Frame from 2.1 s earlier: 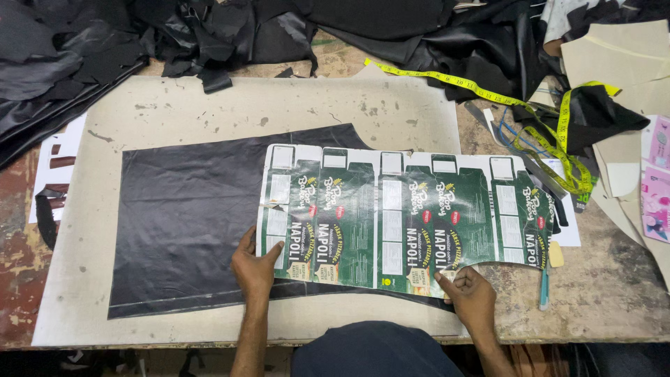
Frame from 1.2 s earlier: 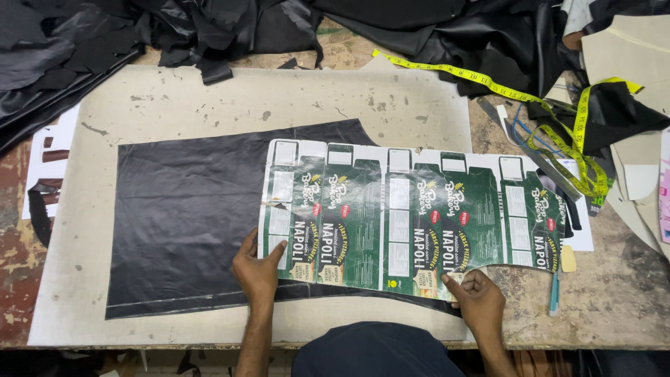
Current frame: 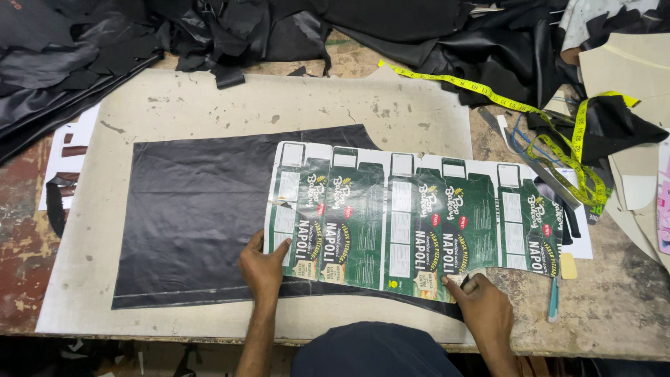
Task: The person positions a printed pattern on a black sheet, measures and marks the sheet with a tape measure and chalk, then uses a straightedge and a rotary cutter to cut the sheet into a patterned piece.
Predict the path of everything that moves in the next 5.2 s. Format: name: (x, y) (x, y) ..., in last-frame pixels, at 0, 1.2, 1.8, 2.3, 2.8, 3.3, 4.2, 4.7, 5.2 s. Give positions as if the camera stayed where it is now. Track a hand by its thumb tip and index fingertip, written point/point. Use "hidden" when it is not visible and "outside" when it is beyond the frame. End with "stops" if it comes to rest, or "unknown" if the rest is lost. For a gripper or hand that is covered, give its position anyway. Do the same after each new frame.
green printed cardboard pattern: (412, 220) (415, 226) (499, 231) (503, 222) (477, 206) (406, 225) stops
left hand: (287, 242)/(273, 233) (290, 243)/(283, 236) (544, 308)/(548, 290) (562, 284)/(566, 264) (447, 291)/(462, 277) (301, 254)/(301, 242) (304, 256)/(306, 245) stops
right hand: (446, 287)/(468, 303) (396, 247)/(405, 213) (418, 254)/(424, 223) (425, 250)/(425, 221) (426, 241)/(421, 213) (456, 248)/(469, 230) (488, 271)/(519, 266) (478, 275)/(507, 260) (481, 277)/(500, 261)

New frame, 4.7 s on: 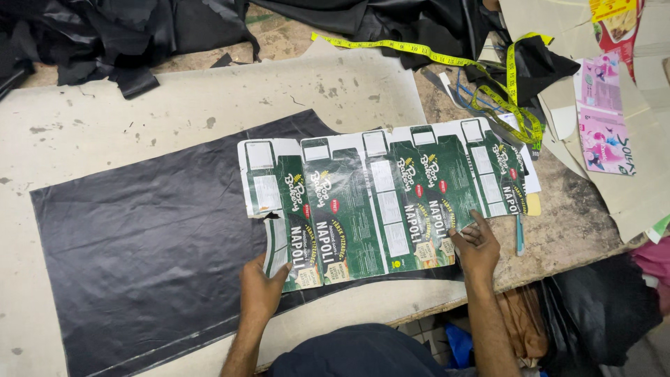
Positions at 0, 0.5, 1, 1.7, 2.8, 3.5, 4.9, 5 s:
green printed cardboard pattern: (382, 203) (383, 203) (383, 202) (388, 203) (385, 202) (470, 182) (395, 208) (388, 207)
left hand: (288, 265)/(286, 254) (288, 265)/(286, 253) (290, 266)/(286, 254) (291, 266)/(288, 255) (290, 266)/(287, 255) (506, 261)/(520, 225) (297, 270)/(282, 235) (280, 265)/(262, 235)
right hand: (450, 232)/(470, 212) (453, 233)/(465, 214) (453, 231)/(464, 213) (453, 232)/(460, 216) (395, 210)/(384, 186) (407, 213)/(402, 187) (409, 212)/(390, 188) (407, 212)/(389, 187)

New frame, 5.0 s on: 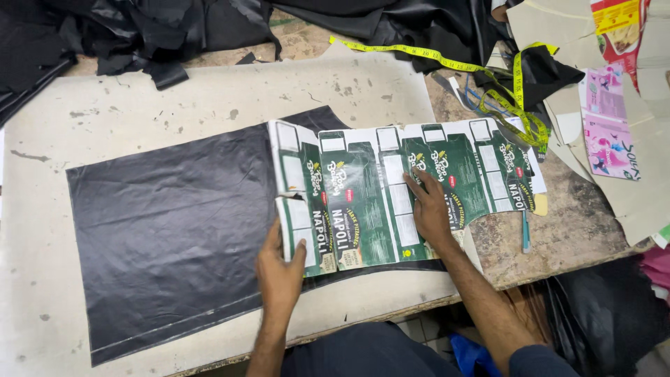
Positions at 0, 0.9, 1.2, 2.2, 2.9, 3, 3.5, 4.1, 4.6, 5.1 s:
pale yellow tailor's chalk: (540, 203) (540, 203) (540, 203) (540, 203) (540, 203) (540, 203) (540, 203) (540, 203) (534, 212) (444, 147)
left hand: (301, 241)/(284, 212) (303, 240)/(292, 222) (302, 240)/(287, 224) (292, 236)/(271, 205) (372, 210)/(350, 186) (371, 210)/(351, 186) (362, 206)/(352, 185) (370, 203)/(349, 180) (383, 207)/(349, 176) (389, 213)/(348, 170)
right hand: (421, 200)/(404, 176) (414, 201)/(419, 177) (418, 199)/(419, 177) (362, 177)/(373, 140) (363, 182)/(373, 144) (370, 201)/(377, 164) (379, 226)/(383, 190) (380, 166)/(384, 130) (526, 222)/(530, 196) (442, 148)/(442, 137)

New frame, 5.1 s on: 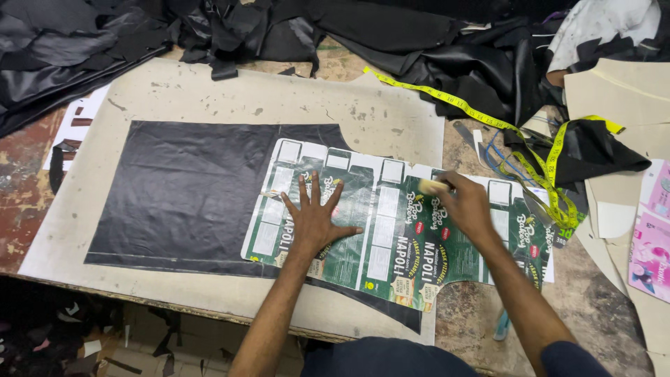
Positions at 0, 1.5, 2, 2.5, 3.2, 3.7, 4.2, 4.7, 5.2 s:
pale yellow tailor's chalk: (431, 187) (274, 132) (227, 117) (239, 106) (274, 130) (407, 162) (450, 186) (461, 187) (448, 179)
left hand: (361, 234)/(339, 184) (354, 235)/(335, 179) (348, 227)/(325, 169) (349, 227)/(325, 172) (341, 202)/(287, 151) (344, 200)/(291, 153) (267, 247)/(243, 238) (294, 241)/(290, 220) (345, 246)/(309, 208)
right hand: (434, 190)/(439, 180) (282, 139)/(287, 134) (238, 117)/(238, 117) (250, 115)/(246, 106) (289, 137)/(285, 130) (418, 168)/(414, 157) (452, 191)/(454, 174) (419, 202)/(449, 173) (356, 216)/(378, 188)

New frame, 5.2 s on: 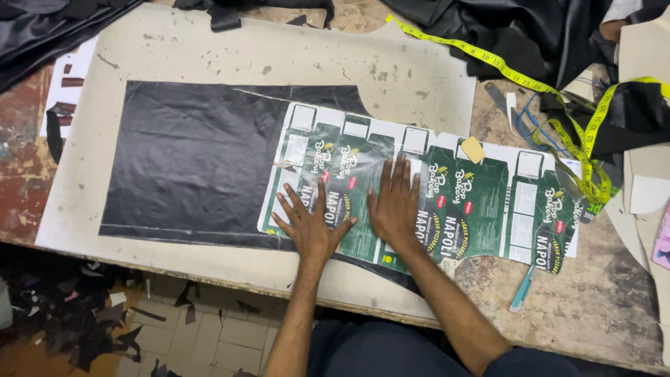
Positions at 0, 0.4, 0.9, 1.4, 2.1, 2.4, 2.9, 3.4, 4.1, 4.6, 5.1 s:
green printed cardboard pattern: (417, 188) (417, 188) (417, 188) (429, 204) (504, 175) (499, 185) (420, 199) (418, 196) (426, 195) stops
left hand: (358, 224)/(319, 185) (357, 219)/(318, 182) (329, 226)/(290, 193) (327, 203)/(328, 192) (538, 254)/(533, 248) (457, 246)/(463, 237) (283, 226)/(275, 216) (278, 222)/(269, 215) stops
right hand: (369, 192)/(392, 162) (378, 102)/(410, 64) (414, 208)/(418, 184) (429, 207)/(427, 185) (460, 214)/(454, 194) (450, 214)/(449, 191) (437, 209)/(427, 187) (437, 246)/(466, 231) (459, 270)/(478, 261) (460, 270)/(479, 260) (460, 260)/(471, 262)

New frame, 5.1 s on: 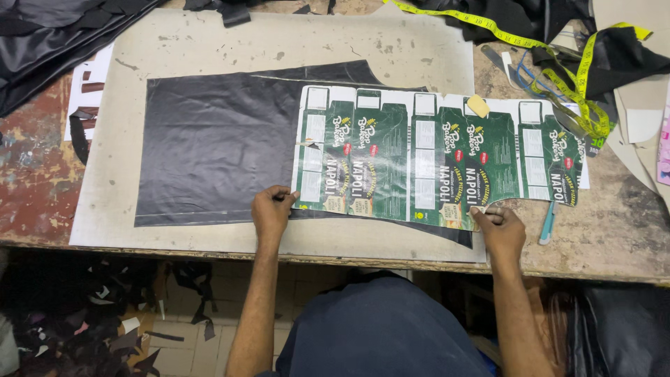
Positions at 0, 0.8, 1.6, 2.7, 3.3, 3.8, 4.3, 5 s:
green printed cardboard pattern: (433, 158) (432, 160) (429, 154) (431, 167) (429, 163) (426, 157) (420, 144) (435, 153)
pale yellow tailor's chalk: (477, 106) (477, 106) (475, 100) (416, 213) (398, 227) (334, 214) (286, 206) (372, 214)
left hand: (296, 195)/(291, 193) (297, 195)/(291, 195) (294, 195)/(285, 195) (289, 201)/(282, 201) (287, 197)/(296, 186) (278, 187)/(289, 182) (306, 160)/(295, 156) (326, 164)/(297, 174)
right hand: (473, 212)/(483, 214) (474, 215)/(483, 219) (465, 118)/(464, 101) (419, 219)/(407, 202) (405, 233)/(391, 218) (337, 218)/(324, 205) (296, 211)/(284, 202) (377, 217)/(365, 200)

